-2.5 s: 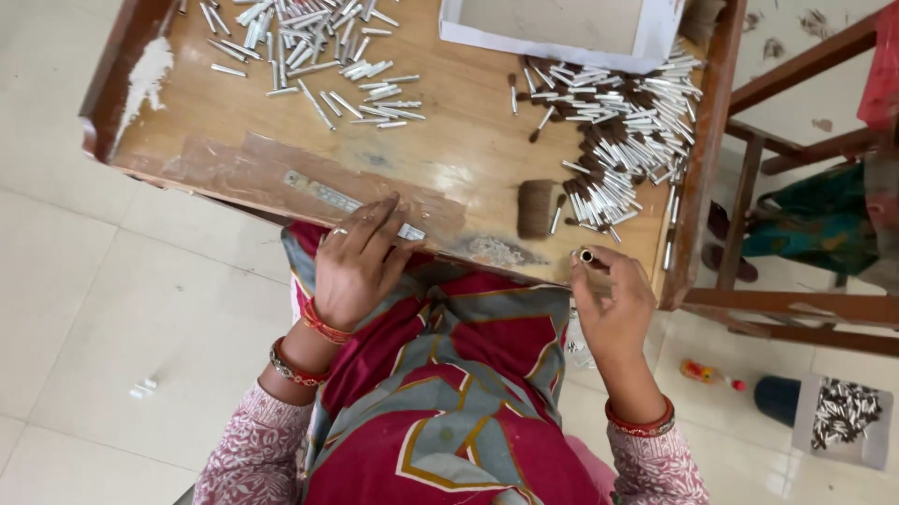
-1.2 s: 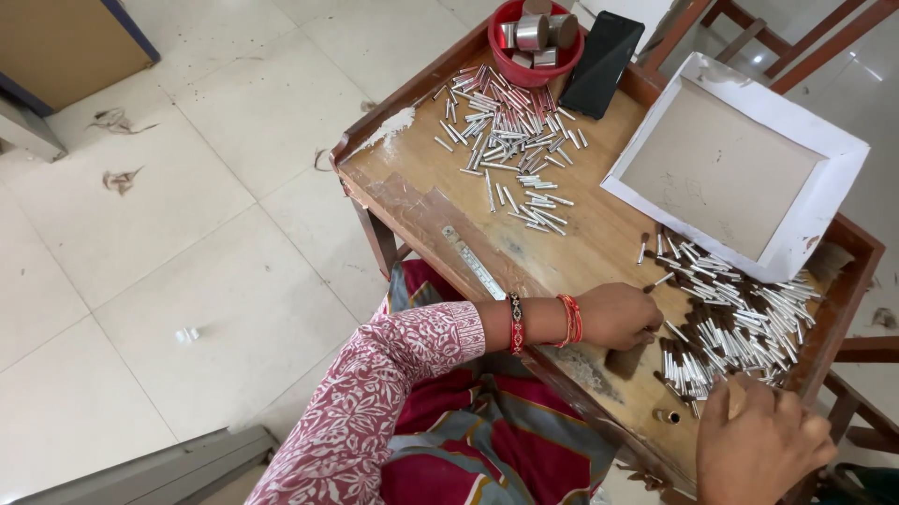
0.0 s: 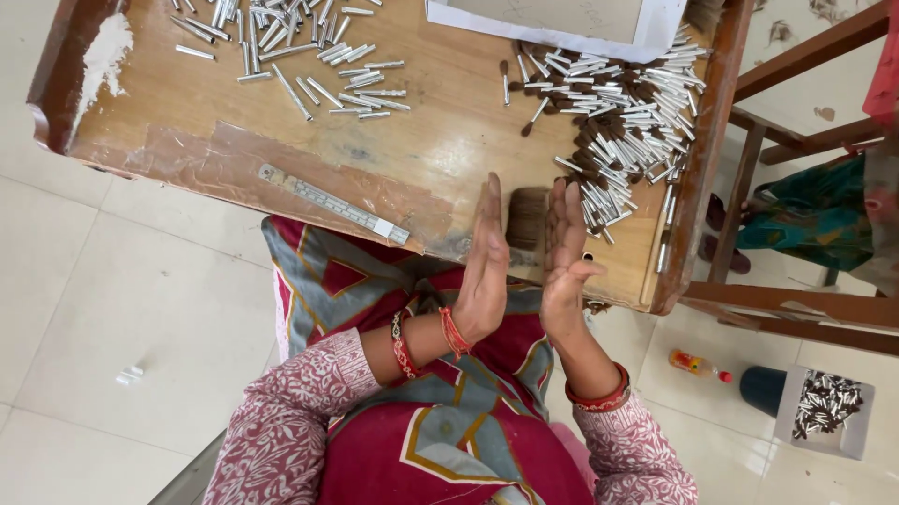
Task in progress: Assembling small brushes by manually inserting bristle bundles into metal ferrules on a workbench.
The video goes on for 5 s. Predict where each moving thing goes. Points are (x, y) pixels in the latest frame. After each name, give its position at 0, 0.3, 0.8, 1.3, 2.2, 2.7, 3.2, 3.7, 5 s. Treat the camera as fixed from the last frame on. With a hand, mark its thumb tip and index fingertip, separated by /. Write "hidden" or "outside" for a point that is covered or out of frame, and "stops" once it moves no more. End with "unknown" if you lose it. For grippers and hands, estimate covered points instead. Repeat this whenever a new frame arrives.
small tuft of brown bristles: hidden hidden hidden hidden hidden hidden (518, 267) (514, 268) (544, 288)
left hand: (499, 241)/(493, 183) (485, 245)/(478, 186) (505, 266)/(494, 206) (525, 202)/(510, 143) (523, 247)/(555, 183) (518, 242)/(543, 194) (524, 233)/(547, 179) (485, 242)/(482, 197) (525, 299)/(527, 302)
right hand: (600, 269)/(574, 186) (579, 310)/(593, 206) (582, 297)/(578, 213) (555, 298)/(539, 271) (534, 277)/(532, 266) (535, 277)/(532, 269) (531, 282)/(530, 276) (526, 276)/(523, 268) (550, 303)/(556, 296)

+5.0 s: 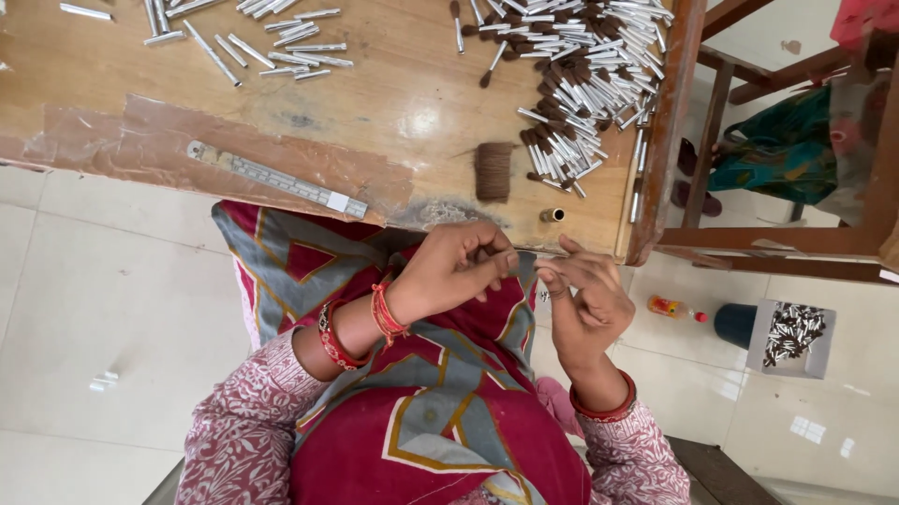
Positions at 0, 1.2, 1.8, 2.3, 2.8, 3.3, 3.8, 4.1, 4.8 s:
small brass cylinder mould: (553, 215) (514, 259) (502, 265) (485, 245) (487, 248) (487, 236) (498, 237) stops
small tuft of brown bristles: (530, 252) (509, 260) (490, 263) hidden hidden hidden (479, 240) stops
left hand: (511, 265)/(513, 268) (499, 268)/(511, 251) (498, 275)/(497, 223) (445, 206)/(442, 179) (343, 93)/(338, 89) (454, 218)/(443, 198) (491, 261)/(482, 227) (496, 260)/(482, 225) (499, 260)/(482, 227)
right hand: (537, 268)/(543, 260) (525, 269)/(533, 242) (516, 284)/(527, 248) (500, 245)/(502, 232) (500, 248)/(496, 229) (485, 243)/(488, 228) (503, 253)/(505, 227) stops

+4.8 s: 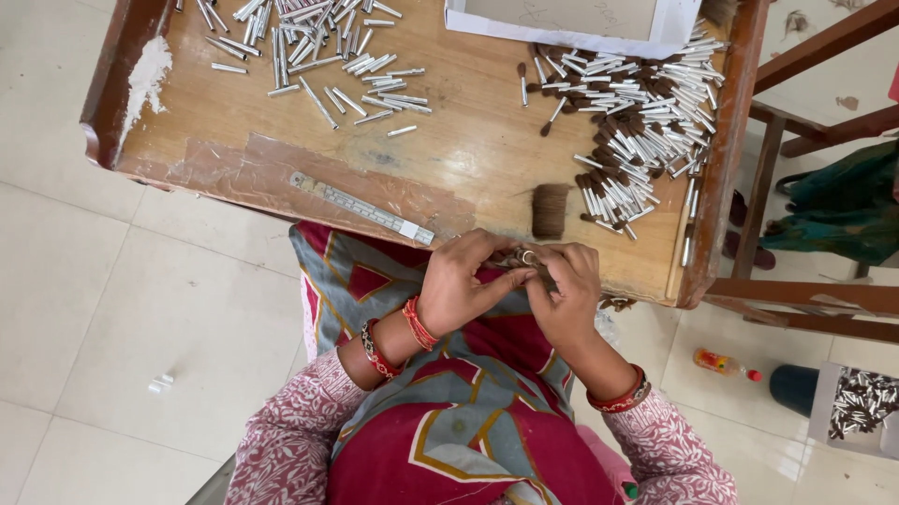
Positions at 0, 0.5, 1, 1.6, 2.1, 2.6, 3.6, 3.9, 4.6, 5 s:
small brass cylinder mould: (527, 258) (520, 256) (518, 254) (511, 247) stops
small tuft of brown bristles: (506, 260) (503, 258) (517, 257) (533, 257) (519, 284) (533, 306) (526, 295) (528, 286) (530, 295) (528, 299)
left hand: (526, 277)/(511, 245) (522, 267)/(510, 250) (504, 268)/(506, 247) (507, 274)/(499, 252) (505, 283)/(519, 291) (500, 284)/(505, 286) (445, 183)/(446, 182) (386, 121)/(387, 105) (505, 275)/(510, 272) (504, 280)/(509, 277)
right hand: (532, 271)/(533, 248) (527, 270)/(531, 257) (516, 266)/(519, 239) (546, 257)/(545, 250) (532, 286)/(533, 279) (539, 318)/(535, 305) (534, 299)/(531, 284) stops

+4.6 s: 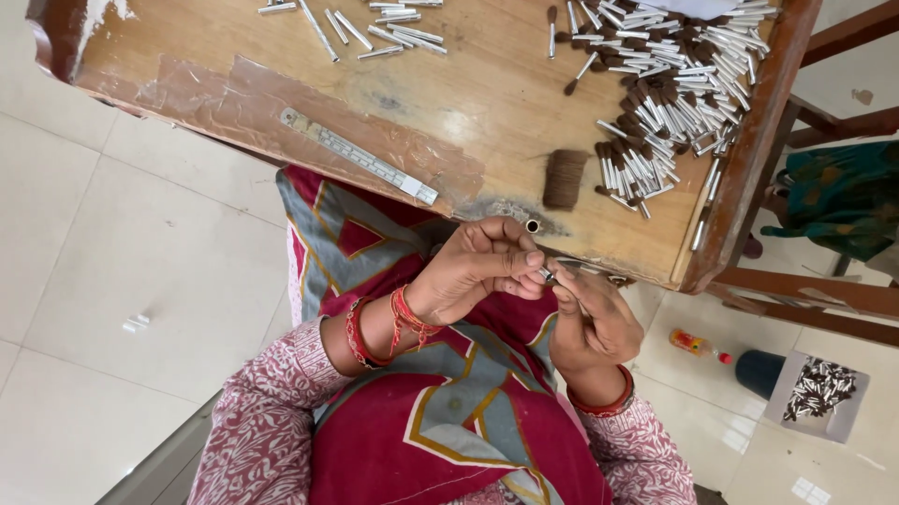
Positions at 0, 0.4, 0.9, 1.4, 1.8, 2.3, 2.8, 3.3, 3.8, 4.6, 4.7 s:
silver metal ferrule: (544, 272) (541, 278) (536, 263) (537, 262) (536, 267) (534, 262) (537, 271) (539, 261) (531, 247) (505, 194) (507, 197)
left hand: (528, 255)/(532, 252) (527, 260)/(531, 257) (524, 251)/(523, 246) (522, 254)/(522, 247) (526, 255)/(525, 250) (521, 258)/(520, 245) (522, 260)/(524, 253) (516, 257)/(518, 248) (518, 254)/(523, 244) (501, 200)/(497, 192) (498, 203)/(493, 192)
right hand: (561, 278)/(568, 266) (557, 281)/(562, 269) (549, 273)/(555, 257) (553, 277)/(559, 253) (549, 287)/(552, 254) (545, 290)/(567, 251) (552, 288)/(554, 263) (533, 296)/(564, 257) (547, 272)/(563, 253) (707, 189)/(731, 202) (720, 198)/(740, 210)

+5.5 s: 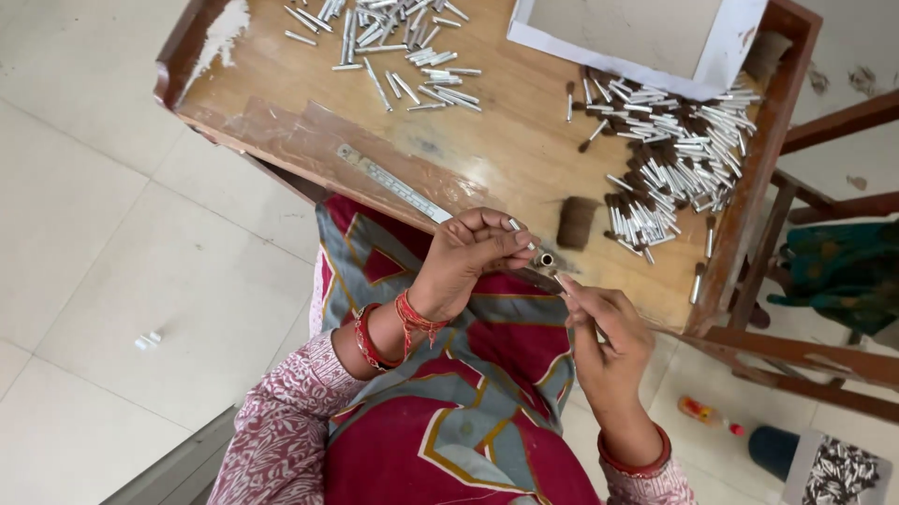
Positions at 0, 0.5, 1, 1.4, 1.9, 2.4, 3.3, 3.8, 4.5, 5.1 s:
small tuft of brown bristles: (513, 223) (535, 244) (554, 250) (565, 278) (557, 276) (549, 274) (479, 257) (477, 253) hidden hidden
silver metal ferrule: (524, 237) (542, 256) (545, 257) (555, 284) (555, 290) (543, 286) (488, 265) (487, 262) (499, 277) (515, 295)
thin wooden stick: (565, 285) (564, 286) (700, 257) (691, 275) stops
steel ruler: (396, 185) (396, 185) (396, 185) (396, 185) (396, 185) (396, 185) (418, 206) (416, 204) (420, 212) (420, 212)
left hand: (513, 235)/(513, 226) (537, 264)/(535, 255) (539, 270)/(542, 256) (547, 295)/(548, 280) (547, 302)/(550, 288) (529, 311)/(530, 289) (436, 266)/(451, 231) (438, 264)/(454, 233) (489, 287)/(495, 272) (509, 306)/(512, 297)
right hand: (580, 308)/(574, 283) (572, 305)/(564, 275) (697, 280)/(713, 246) (565, 292)/(566, 276) (567, 287)/(567, 278) (542, 302)/(540, 296) (494, 276)/(494, 260) (494, 274)/(490, 259) (505, 293)/(507, 288) (527, 291)/(522, 283)

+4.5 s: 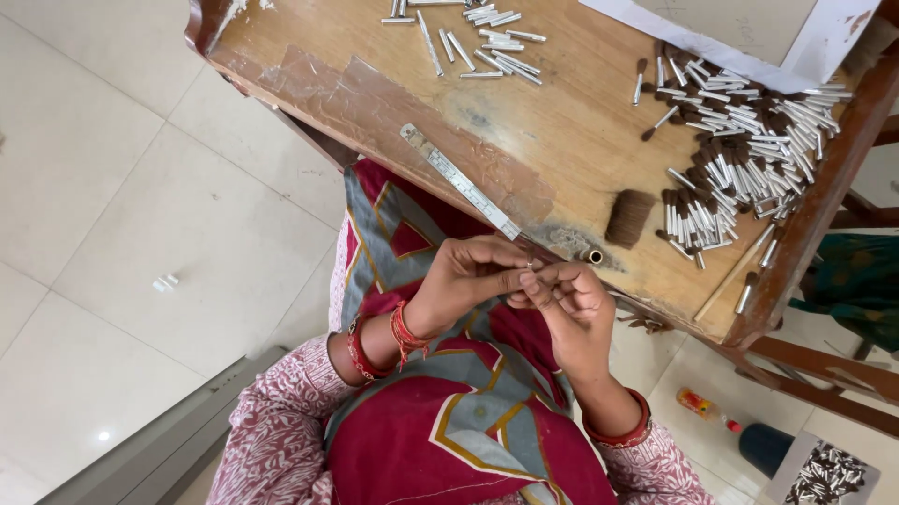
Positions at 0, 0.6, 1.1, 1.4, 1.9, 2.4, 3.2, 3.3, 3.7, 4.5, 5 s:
small brass cylinder mould: (594, 257) (594, 257) (594, 257) (594, 257) (637, 275) (677, 292) hidden hidden hidden hidden hidden
flat bundle of brown bristles: (628, 219) (628, 219) (628, 219) (628, 219) (624, 241) (618, 242) (613, 255) (616, 254) (621, 248) (620, 254) (645, 231)
silver metal ferrule: (531, 267) (546, 288) (576, 286) (751, 282) hidden hidden hidden hidden hidden hidden hidden
left hand: (520, 277)/(528, 262) (540, 299)/(543, 289) (563, 311)/(569, 288) (608, 247)/(605, 225) (646, 216)/(644, 198) (631, 235)/(636, 218) (608, 252)/(630, 231) (611, 256)/(639, 219) (605, 260)/(648, 218) (602, 268)/(640, 224) (635, 244)/(673, 194)
right hand: (536, 284)/(537, 279) (559, 284)/(554, 275) (591, 289)/(590, 278) (740, 264)/(748, 256) (577, 293)/(580, 270) (660, 297)/(680, 278) (627, 305)/(611, 284) (629, 307)/(614, 284) (611, 291)/(618, 280) (612, 304)/(612, 283) (612, 296)/(616, 287)

